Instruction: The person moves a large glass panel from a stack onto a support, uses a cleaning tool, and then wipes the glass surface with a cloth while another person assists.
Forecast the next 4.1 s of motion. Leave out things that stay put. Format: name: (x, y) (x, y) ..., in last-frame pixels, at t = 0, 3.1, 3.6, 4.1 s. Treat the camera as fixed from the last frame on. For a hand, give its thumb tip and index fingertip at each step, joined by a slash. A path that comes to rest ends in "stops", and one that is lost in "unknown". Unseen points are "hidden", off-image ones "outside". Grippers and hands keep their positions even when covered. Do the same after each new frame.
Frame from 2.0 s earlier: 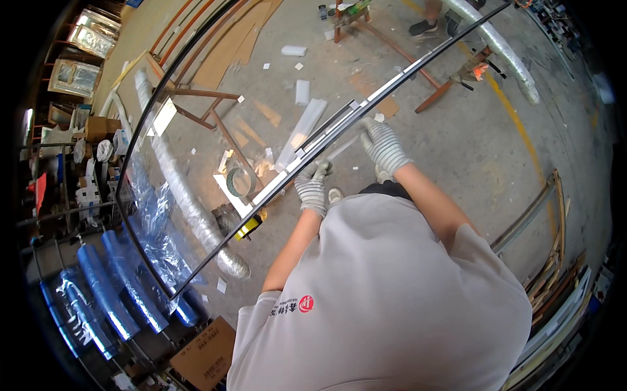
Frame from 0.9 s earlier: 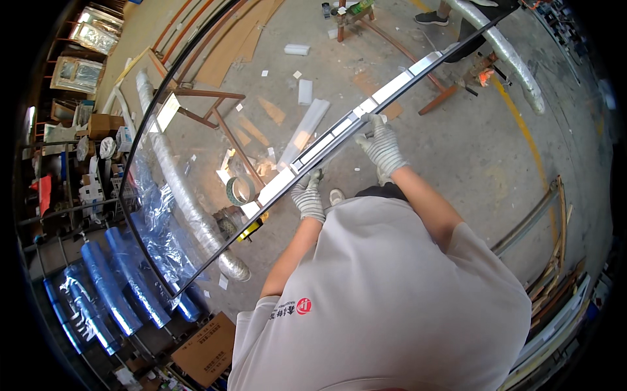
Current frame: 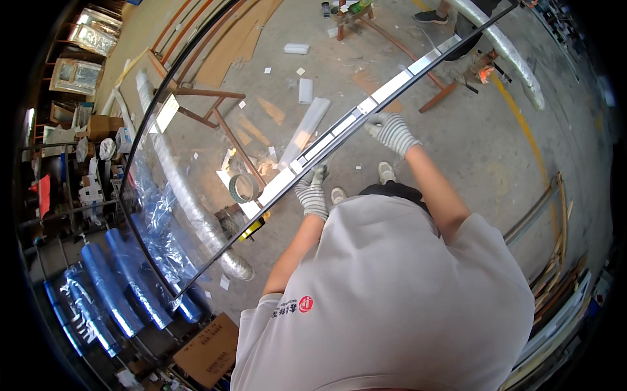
right hand: (364, 127)/(366, 126) (467, 171)/(463, 177) (458, 178)/(457, 178) (451, 170)/(448, 178)

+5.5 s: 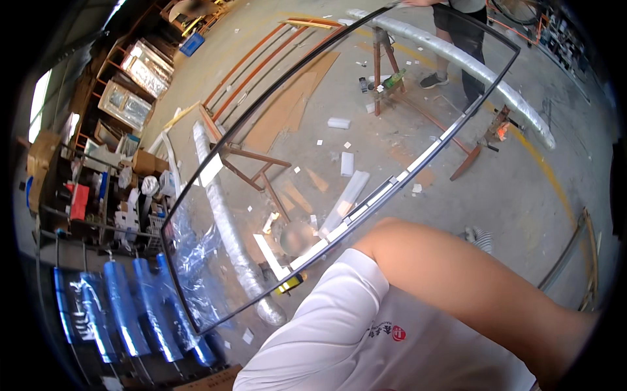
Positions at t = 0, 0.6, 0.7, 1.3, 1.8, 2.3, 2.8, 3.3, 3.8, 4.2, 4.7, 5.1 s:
right hand: (465, 228)/(467, 229) (460, 228)/(466, 225) (463, 227)/(466, 225) (454, 199)/(457, 201) (443, 164)/(442, 178) (451, 175)/(438, 186) (391, 240)/(396, 227) (374, 269)/(376, 263) (368, 248)/(368, 242) (370, 239)/(368, 237) (368, 246)/(368, 243) (364, 253)/(362, 245)

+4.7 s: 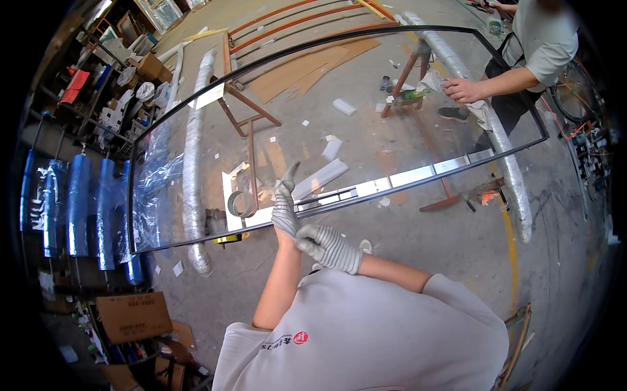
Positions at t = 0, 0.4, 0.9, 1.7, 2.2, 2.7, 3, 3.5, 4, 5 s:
roll of clear tape: (241, 203) (241, 203) (241, 203) (241, 203) (227, 212) (199, 302) (179, 319) (159, 321) (133, 323) hidden
left hand: (281, 187)/(291, 174) (269, 169)/(286, 157) (206, 205)/(229, 157) (237, 270)/(246, 283) (231, 303)/(235, 301) (214, 306)/(213, 307) (192, 324)/(194, 326) (163, 325)/(166, 326) (143, 324)/(146, 328) (112, 313)/(113, 313)
right hand: (296, 246)/(298, 243) (290, 251)/(292, 243) (268, 226)/(272, 210) (261, 288)/(262, 283) (242, 223)/(242, 215) (207, 301)/(209, 294) (184, 318)/(180, 306) (160, 311)/(160, 309) (128, 315)/(128, 314) (123, 308)/(126, 306)

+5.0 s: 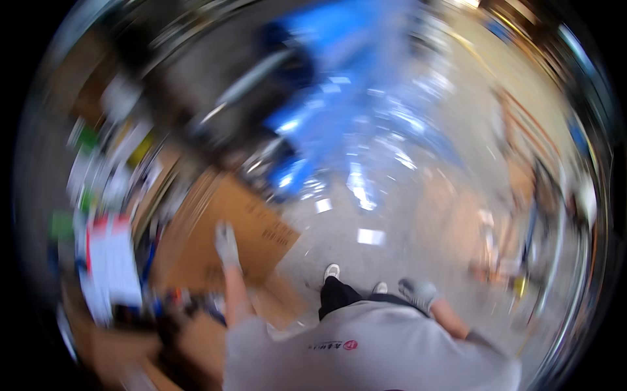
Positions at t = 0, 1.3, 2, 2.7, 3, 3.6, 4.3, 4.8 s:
green-handled scraper knife: hidden hidden hidden (524, 294) (546, 279) (521, 257) stops
left hand: (230, 228)/(224, 225) (517, 261)/(527, 253) (533, 276)/(534, 271) (525, 263)/(526, 257) (526, 253)/(524, 253) (510, 254)/(506, 252) (515, 254)/(509, 250) (475, 259)/(466, 261)
right hand: (401, 286)/(403, 283) (501, 305)/(497, 306) (523, 276)/(520, 275) (529, 294)/(525, 295) (548, 281)/(548, 279) (525, 262)/(522, 258) stops

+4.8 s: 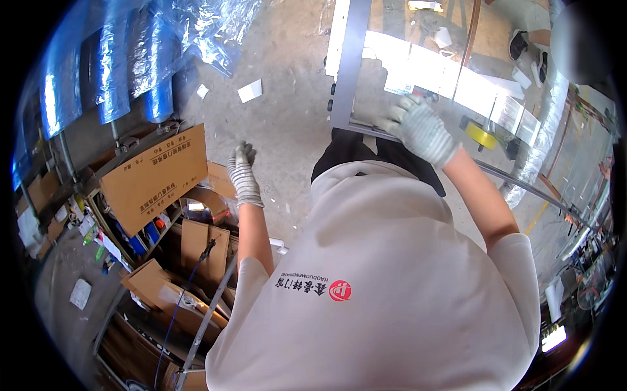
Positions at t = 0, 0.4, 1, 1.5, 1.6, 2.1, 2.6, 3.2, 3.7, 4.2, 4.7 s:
green-handled scraper knife: (390, 128) (402, 140) (408, 136) (441, 134) (434, 132) (430, 129) (393, 123) (390, 129) (370, 126) (382, 121) (364, 118)
left hand: (239, 144)/(243, 141) (295, 135)/(290, 127) (277, 127)/(286, 123) (316, 109)/(309, 98) (336, 100)/(326, 89) (332, 92)/(328, 87) (330, 96)/(324, 91) (335, 100)/(329, 93) stops
right hand: (396, 128)/(379, 119) (413, 132)/(398, 119) (421, 127)/(417, 123) (442, 123)/(444, 118) (436, 124)/(439, 120) (430, 122)/(429, 115) (380, 109)/(360, 106) (397, 126)/(382, 118) (385, 135)/(372, 124) (392, 124)/(380, 114) (360, 114)/(363, 108)

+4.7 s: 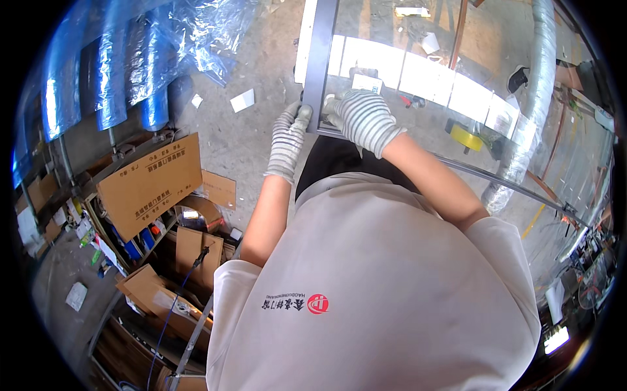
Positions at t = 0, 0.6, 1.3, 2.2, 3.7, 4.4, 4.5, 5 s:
green-handled scraper knife: (338, 122) (356, 128) (351, 127) (361, 133) (443, 124) (405, 106) (419, 107) (444, 107)
left hand: (309, 107)/(306, 102) (299, 110)/(291, 94) (293, 128)/(304, 111) (305, 134)/(310, 118) (387, 176)/(394, 158) (364, 88)/(372, 74) (367, 85)/(371, 77) (344, 76)/(349, 75)
right hand: (333, 118)/(337, 113) (370, 128)/(365, 118) (359, 122)/(363, 123) (361, 120)/(360, 115) (442, 117)/(441, 111) (404, 103)/(405, 96) (419, 108)/(419, 100) (444, 110)/(450, 98)

